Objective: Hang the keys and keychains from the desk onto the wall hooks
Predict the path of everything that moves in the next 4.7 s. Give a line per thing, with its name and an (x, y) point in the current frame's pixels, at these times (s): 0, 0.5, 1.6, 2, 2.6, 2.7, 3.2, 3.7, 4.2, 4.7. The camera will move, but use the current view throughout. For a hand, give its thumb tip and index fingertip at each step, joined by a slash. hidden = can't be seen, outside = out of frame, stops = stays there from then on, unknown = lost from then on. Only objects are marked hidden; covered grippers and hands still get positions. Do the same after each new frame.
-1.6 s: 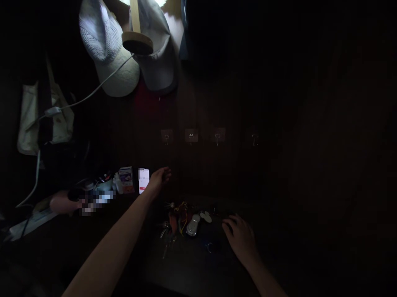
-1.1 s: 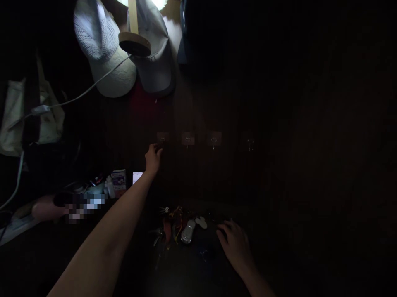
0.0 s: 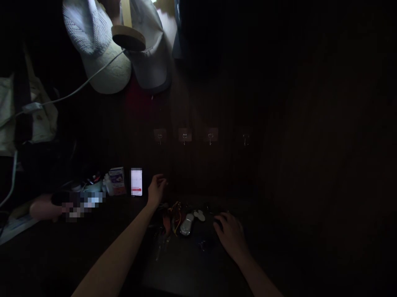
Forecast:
key with yellow tag: hidden hidden (166, 218) (166, 218) (163, 224) (166, 224) (160, 209) (171, 227) (201, 237) hidden
silver car key fob: (187, 224) (187, 224) (203, 225) stops
left hand: (165, 180)/(163, 176) (161, 201)/(161, 195) (189, 227)/(194, 215) (160, 221)/(165, 214) (158, 220)/(161, 218) (158, 218)/(161, 217) (154, 208)/(159, 210) (165, 215)/(174, 209) (192, 216)/(205, 217) (199, 220)/(204, 218)
right hand: (217, 222)/(214, 219) (217, 223)/(215, 219) (217, 223)/(214, 219) (217, 223)/(214, 219) (217, 223)/(214, 219) (217, 223)/(214, 219) (217, 224)/(214, 219) (219, 223)/(216, 217) (208, 232)/(201, 226) (209, 233)/(201, 229)

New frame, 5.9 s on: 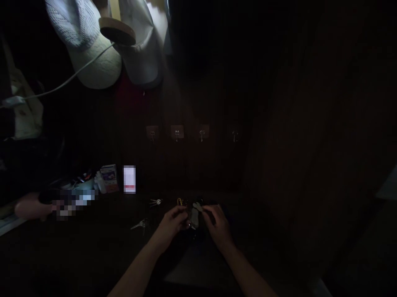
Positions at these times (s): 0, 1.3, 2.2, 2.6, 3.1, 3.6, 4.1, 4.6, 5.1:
key with yellow tag: (185, 219) (149, 148) stops
small bunch of silver keys: (156, 202) (156, 202) (156, 202) (157, 201) (150, 204) (143, 207) (142, 215) (132, 216) (132, 216)
left hand: (189, 213)/(189, 212) (151, 148)/(150, 145) (147, 185)/(148, 182) (157, 204)/(158, 203) (144, 191)/(148, 191) (141, 199)/(147, 200) (140, 207)/(144, 204) (155, 207)/(158, 203) (156, 196)/(158, 201)

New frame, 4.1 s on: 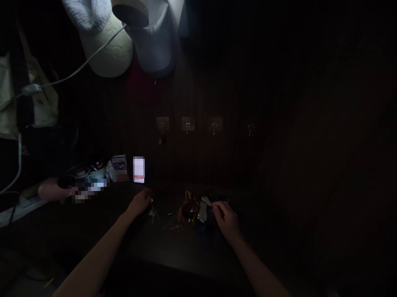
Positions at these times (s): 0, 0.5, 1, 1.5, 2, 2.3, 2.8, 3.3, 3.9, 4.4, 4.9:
small bunch of silver keys: (151, 205) (142, 205) stops
small dark key on a ring: hidden hidden hidden (169, 195) (175, 201) (195, 202) (211, 204) (211, 203) (212, 203) (206, 200) (187, 194)
left hand: (149, 198)/(153, 195) (163, 198)/(166, 194) (165, 188)/(166, 193) (166, 186)/(168, 186) (175, 196)/(176, 190) (194, 199)/(195, 192) (210, 202)/(212, 197) (210, 203)/(212, 203) (208, 203)/(210, 201) (201, 195)/(201, 197) (184, 188)/(187, 187)

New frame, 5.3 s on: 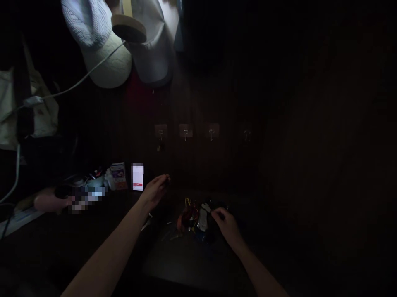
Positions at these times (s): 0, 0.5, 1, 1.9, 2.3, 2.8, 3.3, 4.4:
small dark key on a ring: (167, 179) (157, 148) (159, 141) (162, 145) stops
left hand: (165, 177)/(166, 176) (157, 151)/(155, 148) (159, 143)/(157, 139) (182, 188)/(179, 183) (208, 223)/(209, 213) (207, 222)/(209, 219) (204, 221)/(211, 214) (209, 228)/(211, 216)
right hand: (211, 210)/(212, 216) (212, 211)/(212, 216) (212, 211)/(212, 216) (212, 210)/(212, 216) (212, 210)/(211, 215) (210, 214)/(209, 218) (213, 214)/(209, 210) (215, 217)/(216, 225)

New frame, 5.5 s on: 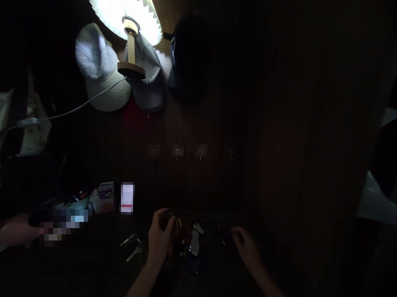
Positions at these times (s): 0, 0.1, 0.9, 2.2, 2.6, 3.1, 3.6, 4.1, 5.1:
dark reddish keychain: (168, 216) (162, 210) (148, 185) (152, 168) (155, 166) stops
left hand: (172, 217)/(168, 211) (166, 211)/(161, 205) (151, 184)/(146, 182) (152, 173)/(151, 169) (153, 184)/(154, 182) (151, 207)/(153, 204) (141, 220)/(142, 217) (126, 229)/(124, 225) (153, 231)/(158, 221)

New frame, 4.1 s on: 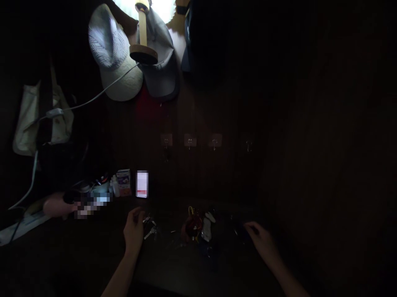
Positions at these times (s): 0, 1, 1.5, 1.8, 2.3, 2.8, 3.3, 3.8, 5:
small bunch of silver keys: (148, 220) (148, 220) (148, 220) (148, 220) (148, 220) (153, 214) (158, 209) (163, 204) hidden
left hand: (142, 212)/(140, 208) (166, 216)/(171, 208) (176, 219)/(180, 215) (180, 231)/(179, 218) (170, 216)/(174, 216) (147, 217)/(149, 214) (154, 211)/(156, 213) (156, 202)/(159, 194) (160, 162)/(162, 158)

